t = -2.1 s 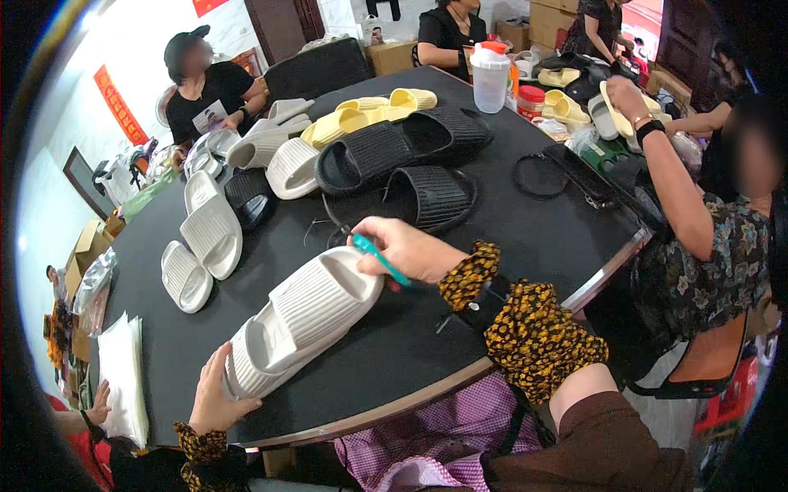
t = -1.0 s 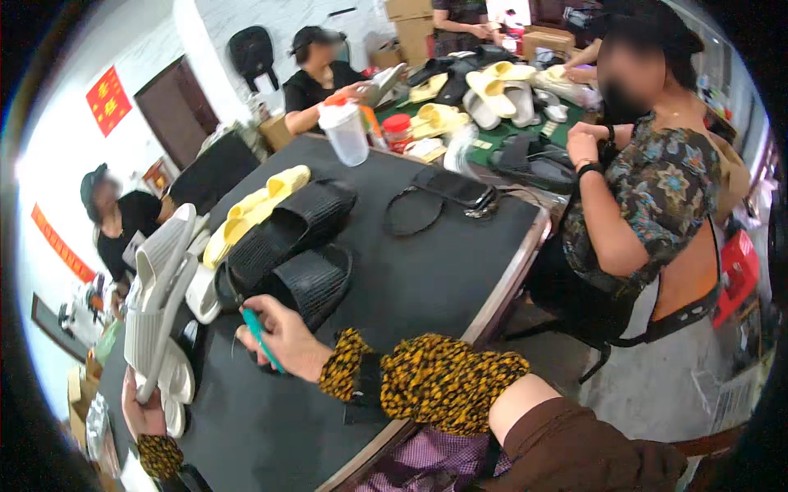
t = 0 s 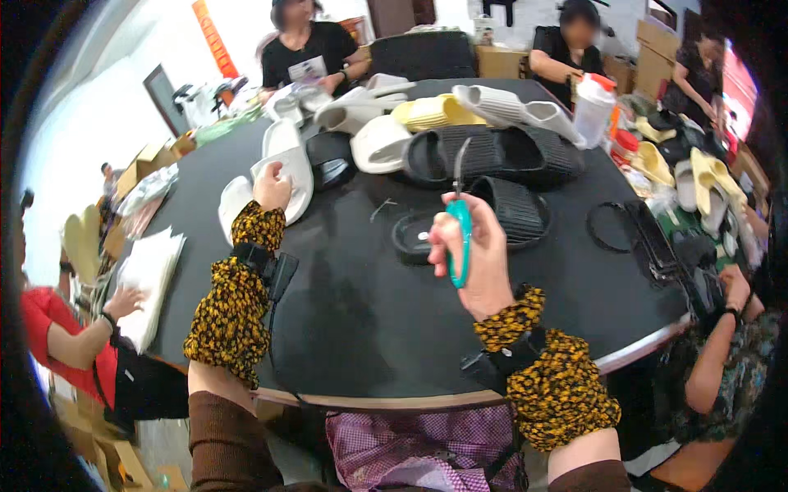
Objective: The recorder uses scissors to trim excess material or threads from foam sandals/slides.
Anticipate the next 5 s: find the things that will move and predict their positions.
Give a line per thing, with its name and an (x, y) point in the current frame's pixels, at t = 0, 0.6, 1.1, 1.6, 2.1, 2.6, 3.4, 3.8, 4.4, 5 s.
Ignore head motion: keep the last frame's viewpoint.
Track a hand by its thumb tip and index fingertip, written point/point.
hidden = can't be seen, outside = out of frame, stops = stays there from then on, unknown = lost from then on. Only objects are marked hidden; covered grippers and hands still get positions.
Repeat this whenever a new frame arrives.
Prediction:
teal-handled scissors: (459, 215) (446, 209) (441, 213) (388, 259) (360, 318) (362, 313) (378, 286) (381, 285) (384, 283) (375, 278)
pair of white ribbed slides: (273, 178) (263, 186) (265, 191) (301, 253) (309, 255) (317, 257) (311, 267) (311, 267) (311, 267) (321, 273)
thin clear plastic tie: hidden hidden hidden hidden (294, 292) (309, 304) (268, 365) hidden hidden hidden
left hand: (284, 174)/(277, 164) (267, 226)/(264, 211) (278, 231)/(274, 228) (284, 296)/(289, 294) (278, 286)/(286, 281) (297, 306)/(306, 299) (250, 395)/(254, 390) (253, 437)/(255, 435) (243, 367)/(248, 368) (301, 256)/(304, 248)
right hand: (439, 221)/(443, 203) (427, 213)/(434, 200) (425, 216)/(429, 204) (381, 278)/(372, 253) (356, 334)/(345, 333) (358, 328)/(347, 328) (368, 296)/(360, 297) (373, 294)/(363, 295) stops

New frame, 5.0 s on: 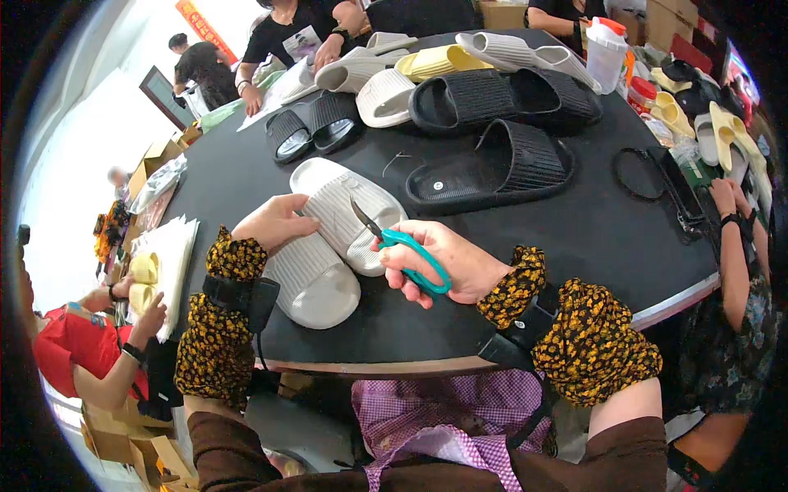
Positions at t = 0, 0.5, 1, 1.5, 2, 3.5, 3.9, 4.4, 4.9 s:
teal-handled scissors: (389, 241) (387, 239) (393, 253) (397, 235) (417, 216) (456, 180) (417, 218) (486, 151) (463, 162)
pair of white ribbed slides: (332, 240) (292, 213) (300, 219) (312, 245) (320, 263) (355, 257) (340, 270) (353, 190) (372, 20)
left hand: (314, 224)/(318, 215) (264, 211)/(265, 187) (285, 236)/(277, 198) (300, 282)/(294, 241) (313, 305)/(317, 257) (241, 287)/(229, 266) (242, 285)/(240, 274) (233, 233)/(245, 219) (323, 101)/(330, 98)
right hand: (386, 256)/(380, 254) (377, 259)/(376, 233) (383, 270)/(387, 241) (389, 258)/(399, 221) (399, 227)/(409, 199) (452, 205)/(442, 177) (408, 243)/(403, 214) (478, 138)/(455, 145) (456, 145)/(442, 153)

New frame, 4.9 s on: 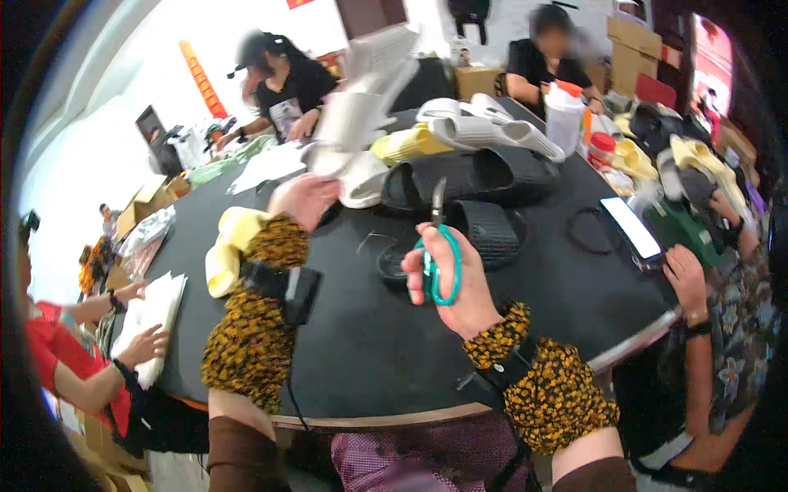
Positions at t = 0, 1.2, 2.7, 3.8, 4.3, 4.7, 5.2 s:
teal-handled scissors: (437, 242) (421, 266) (378, 330) (393, 301) (394, 303) (407, 297) (423, 279)
pair of white ribbed slides: (363, 101) (411, 120) stops
pair of yellow slides: (232, 246) (255, 237) (332, 295) stops
thin clear plastic tie: hidden (274, 261) (328, 296) (333, 381) hidden hidden hidden
left hand: (317, 178)/(323, 176) (266, 268)/(264, 266) (315, 292)/(325, 293) (304, 389)/(309, 392) (275, 444)/(277, 443) (290, 442)/(296, 436) outside
right hand: (431, 228)/(420, 233) (407, 264)/(408, 263) (378, 339)/(360, 342) (379, 308)/(379, 316) (380, 309)/(380, 316) (394, 301)/(388, 309) (417, 273)/(408, 278)

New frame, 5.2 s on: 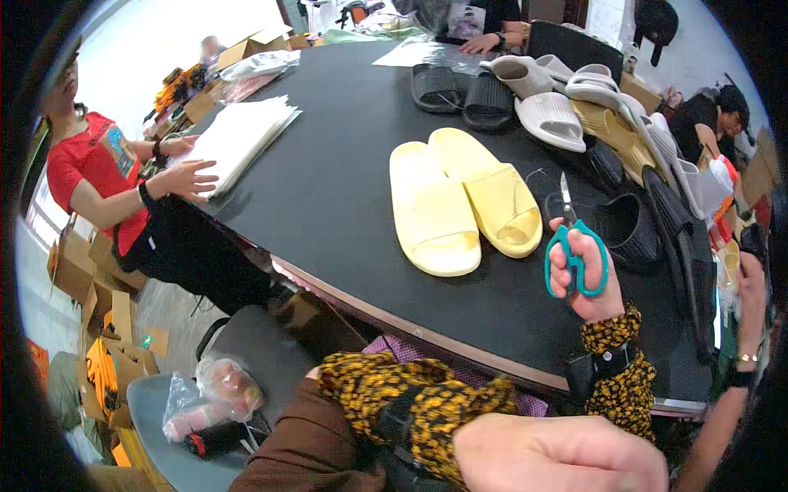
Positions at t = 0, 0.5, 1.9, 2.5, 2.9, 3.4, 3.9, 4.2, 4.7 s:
teal-handled scissors: (571, 234) (567, 233) (677, 286) (616, 280) (720, 267) (701, 270) (723, 300) (635, 274) (582, 206)
pair of yellow slides: (461, 199) (461, 199) (579, 285) (520, 276) (710, 157) (725, 259) stops
left hand: (679, 483)/outside (550, 259)/(555, 270) (452, 289)/(504, 281) (425, 292)/(447, 215) (497, 187)/(509, 124) (490, 290)/(525, 234) (497, 282)/(527, 228) (625, 311)/(626, 300) (564, 219)/(568, 236)
right hand: (574, 226)/(553, 224) (561, 230)/(548, 226) (669, 305)/(664, 274) (598, 290)/(590, 268) (730, 250)/(720, 242) (701, 256)/(697, 254) (728, 287)/(726, 279) (625, 296)/(648, 251) (579, 275)/(599, 220)

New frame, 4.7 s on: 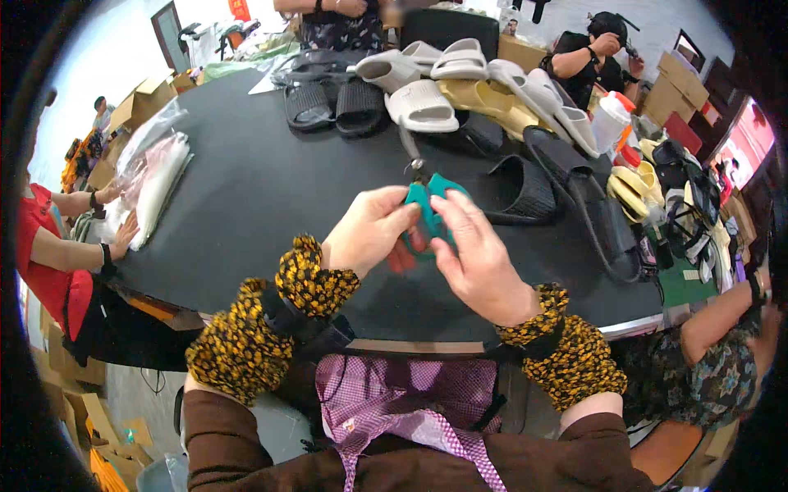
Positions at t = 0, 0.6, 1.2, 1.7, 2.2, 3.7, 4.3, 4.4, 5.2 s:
teal-handled scissors: (424, 191) (402, 165) (347, 172) (361, 165) stops
left hand: (415, 204)/(426, 214) (397, 181)/(396, 192) (333, 221)/(334, 209) (296, 326)/(302, 324) (333, 381)/(336, 375) (272, 96)/(275, 89) (288, 105)/(298, 103) (288, 107)/(298, 105) (304, 114)/(313, 114)
right hand: (441, 243)/(441, 197) (419, 203)/(420, 167) (441, 233)/(435, 225) (444, 340)/(441, 334) (453, 343)/(446, 346) (279, 195)/(286, 200) (299, 189)/(305, 199) (302, 185)/(308, 194) (306, 162)/(306, 167)

